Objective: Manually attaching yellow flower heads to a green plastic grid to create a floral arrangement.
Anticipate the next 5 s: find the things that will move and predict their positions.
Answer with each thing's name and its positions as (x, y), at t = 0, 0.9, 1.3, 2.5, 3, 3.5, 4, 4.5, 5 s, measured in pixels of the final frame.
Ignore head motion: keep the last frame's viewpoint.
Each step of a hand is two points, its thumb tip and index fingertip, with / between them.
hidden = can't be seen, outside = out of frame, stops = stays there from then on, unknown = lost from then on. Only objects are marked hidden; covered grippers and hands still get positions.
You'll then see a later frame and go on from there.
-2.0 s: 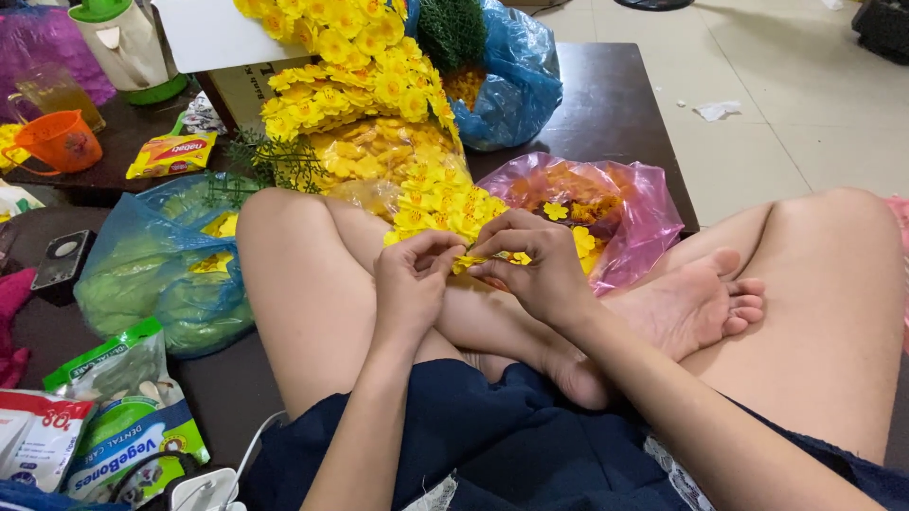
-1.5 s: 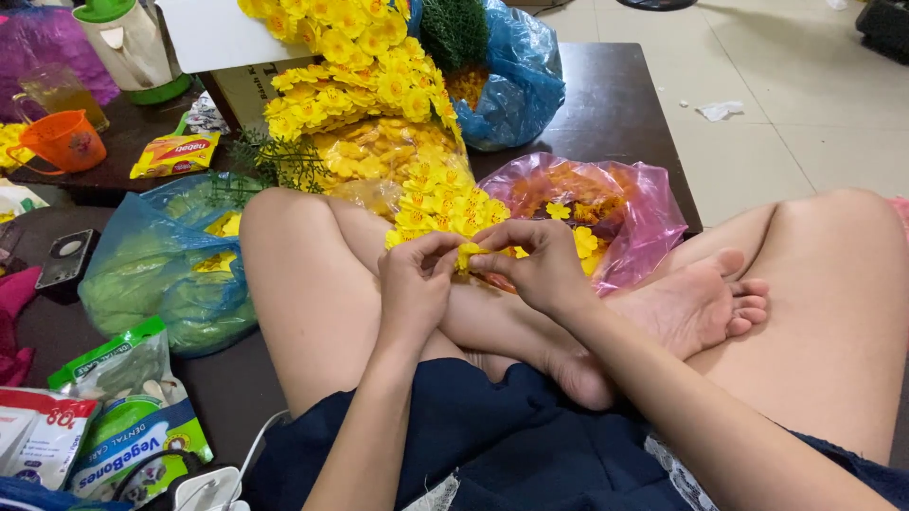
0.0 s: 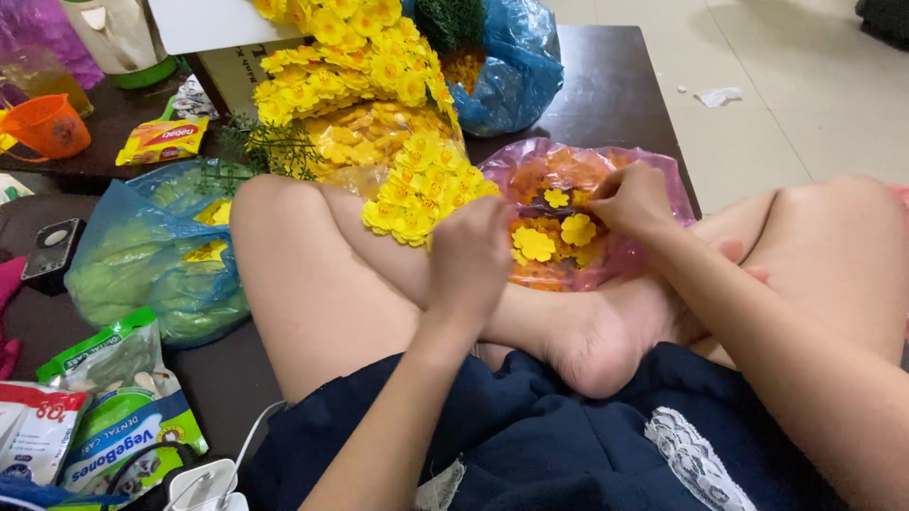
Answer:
small yellow flower piece: (557, 199) (557, 199) (557, 199) (567, 205) (577, 202) (571, 203) (570, 202) (581, 197) (563, 203)
left hand: (504, 208)/(513, 219) (523, 238)/(520, 194) (520, 243)/(517, 205) (550, 206)/(521, 196) (565, 201)/(539, 190) (559, 203)/(548, 194) (555, 200)/(548, 191) (574, 198)/(574, 187) (558, 198)/(550, 196)
right hand: (587, 209)/(592, 202) (602, 192)/(588, 174) (602, 197)/(592, 194) (595, 191)/(591, 191) (579, 204)/(584, 202) (573, 209)/(581, 203) (578, 201)/(580, 198) (588, 199)/(590, 205) (577, 206)/(578, 202)

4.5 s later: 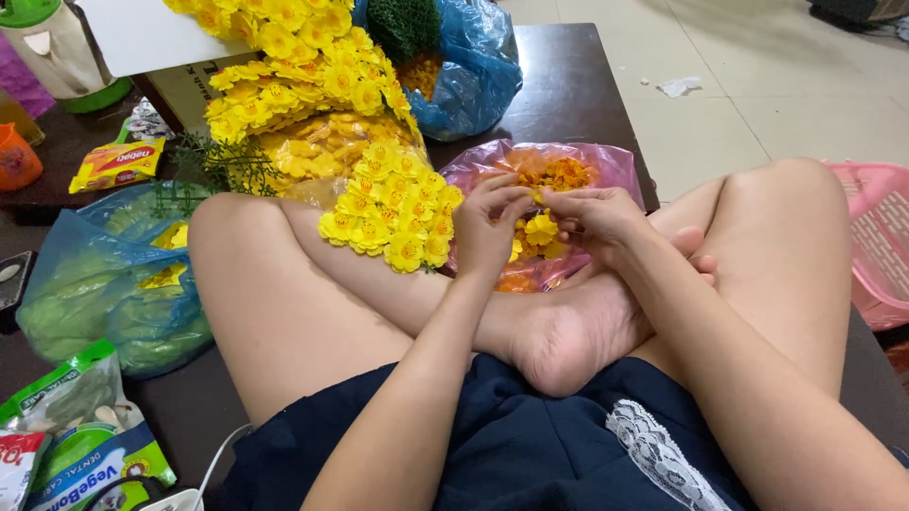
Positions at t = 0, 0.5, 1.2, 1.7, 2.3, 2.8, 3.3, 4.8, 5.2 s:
left hand: (531, 198)/(530, 187) (517, 198)/(510, 197) (511, 207)/(515, 196) (508, 213)/(519, 199) (518, 196)/(519, 205) (527, 197)/(519, 206) (523, 201)/(518, 204) (554, 224)/(542, 204) (516, 198)/(515, 196)
right hand: (545, 198)/(549, 203) (534, 205)/(536, 202) (537, 203)/(539, 200) (536, 198)/(539, 188) (541, 201)/(533, 193) (546, 205)/(532, 190) (531, 211)/(528, 192) (555, 196)/(557, 191) (549, 199)/(537, 177)

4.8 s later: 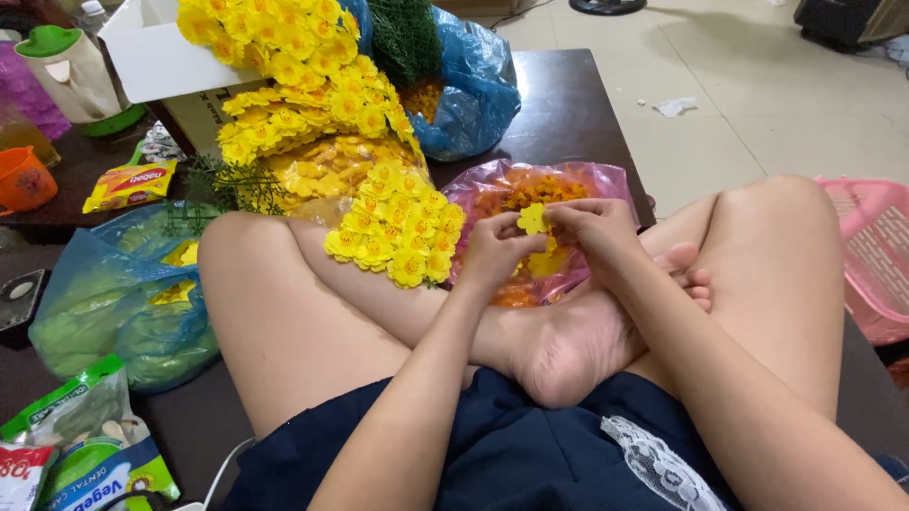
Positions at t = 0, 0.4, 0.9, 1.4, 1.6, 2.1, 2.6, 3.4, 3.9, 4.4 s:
small yellow flower piece: (533, 219) (519, 224) (521, 220) (527, 217) (527, 220) (562, 204) (568, 207) (542, 221) (548, 224) (551, 210)
large yellow petal layer: (507, 266) (507, 266) (507, 266) (507, 266) (507, 266) (507, 266) (512, 255) (521, 237) (500, 225) (512, 228)
left hand: (548, 240)/(537, 221) (512, 215)/(510, 214) (517, 218)/(517, 210) (514, 222)/(520, 212) (516, 225)/(524, 213) (491, 241)/(499, 233) (500, 270)/(498, 251) (516, 229)/(522, 232) (495, 223)/(496, 222) (509, 220)/(508, 220)
right hand: (548, 214)/(551, 209) (543, 217)/(531, 196) (525, 231)/(527, 218) (525, 229)/(531, 220) (522, 234)/(538, 219) (550, 202)/(565, 193) (557, 203)/(572, 193) (534, 248)/(549, 210) (540, 249)/(552, 216) (536, 223)/(555, 202)

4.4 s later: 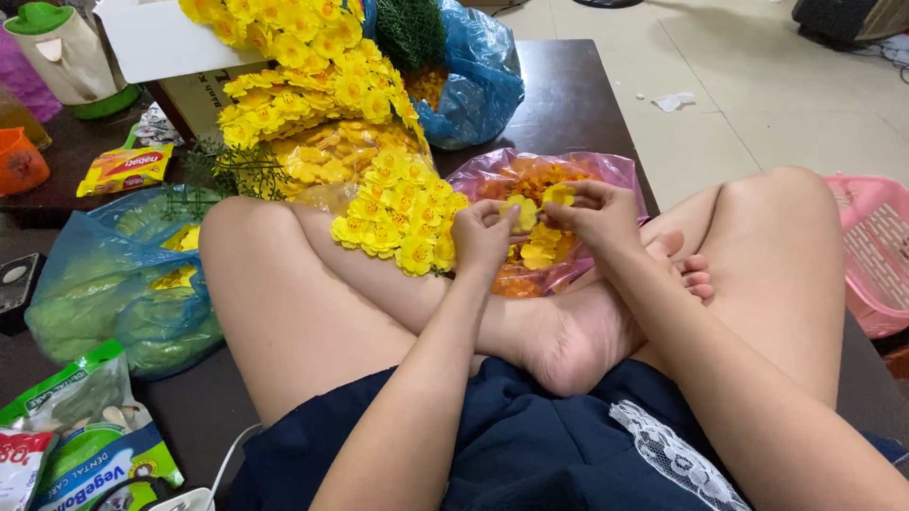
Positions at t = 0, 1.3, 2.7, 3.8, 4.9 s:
small yellow flower piece: (558, 196) (534, 207) (543, 204) (569, 200) (531, 205)
large yellow petal layer: (520, 213) (532, 210) (543, 206) (569, 201) (528, 207)
left hand: (516, 206)/(513, 206) (522, 209)/(523, 201) (523, 206)/(527, 197) (541, 245)/(528, 231) (513, 196)/(509, 197)
right hand: (544, 208)/(562, 188) (533, 224)/(538, 215) (521, 217)/(541, 189) (556, 199)/(568, 189) (526, 222)/(534, 190)

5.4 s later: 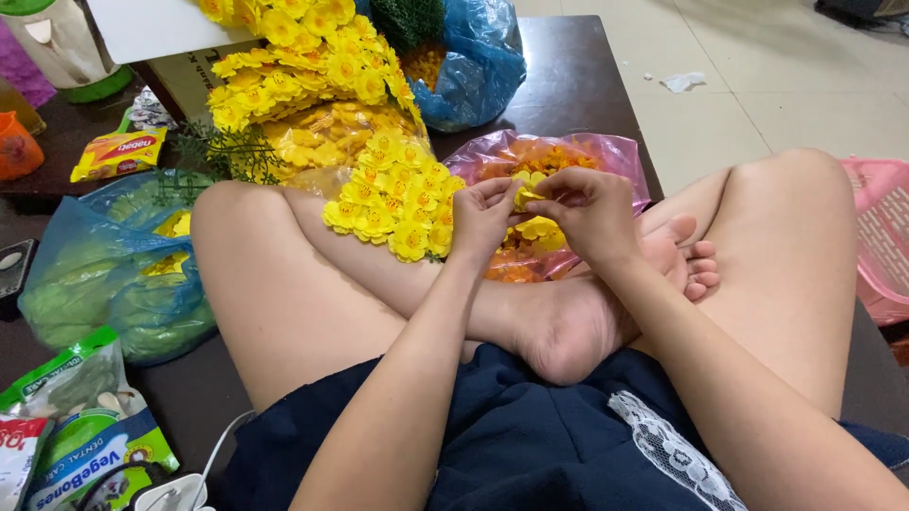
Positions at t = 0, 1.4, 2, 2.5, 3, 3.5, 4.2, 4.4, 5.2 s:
grid panel of yellow flowers: (393, 196) (393, 196) (393, 196) (393, 196) (393, 196) (401, 195) (418, 175) (425, 174) (436, 180)
small yellow flower piece: (528, 189) (536, 187) (539, 193) (549, 189) (544, 198) (546, 194) (516, 204) (505, 212) (509, 213)
large yellow petal layer: (528, 192) (536, 188) (539, 193) (549, 189) (544, 198) (546, 194) (516, 204) (505, 212) (509, 213)
left hand: (519, 179)/(520, 180) (517, 179)/(525, 180) (517, 181)/(524, 187) (503, 225)/(497, 226) (433, 244)/(437, 241) (424, 249)/(426, 244) (488, 190)/(481, 194) (485, 207)/(486, 194) (501, 216)/(502, 204)
right hand: (530, 209)/(536, 188) (533, 194)/(547, 171) (526, 191)/(535, 182) (541, 184)/(550, 176) (536, 200)/(546, 191) (536, 195)/(546, 188) (516, 202)/(517, 198) (506, 214)/(510, 206) (506, 217)/(517, 209)

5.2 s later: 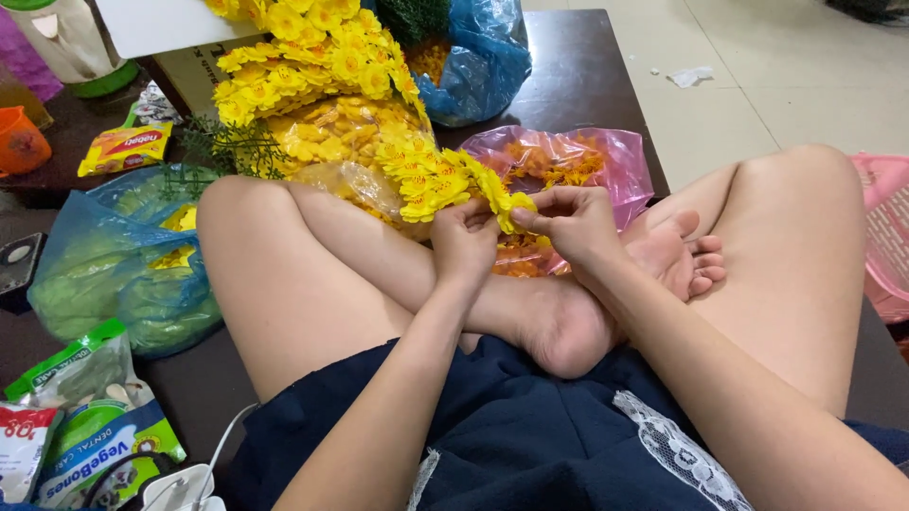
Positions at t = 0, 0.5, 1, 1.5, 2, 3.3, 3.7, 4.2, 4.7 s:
grid panel of yellow flowers: (440, 179) (453, 180) (454, 188) (528, 140) (531, 210) (537, 197) (508, 181) (471, 167) (453, 198)
left hand: (506, 214)/(506, 202) (501, 222)/(507, 206) (516, 220)/(511, 208) (509, 220)/(509, 212) (482, 194)/(480, 175) (506, 226)/(470, 164) (484, 214)/(431, 168) (473, 198)/(421, 158) (318, 202)/(308, 195)
right hand: (510, 216)/(521, 207) (517, 213)/(530, 208) (539, 146)/(511, 200) (603, 150)/(575, 133) (567, 183)/(549, 171) (673, 119)/(583, 139) (636, 114)/(563, 140) (520, 184)/(530, 169) (514, 194)/(508, 176)

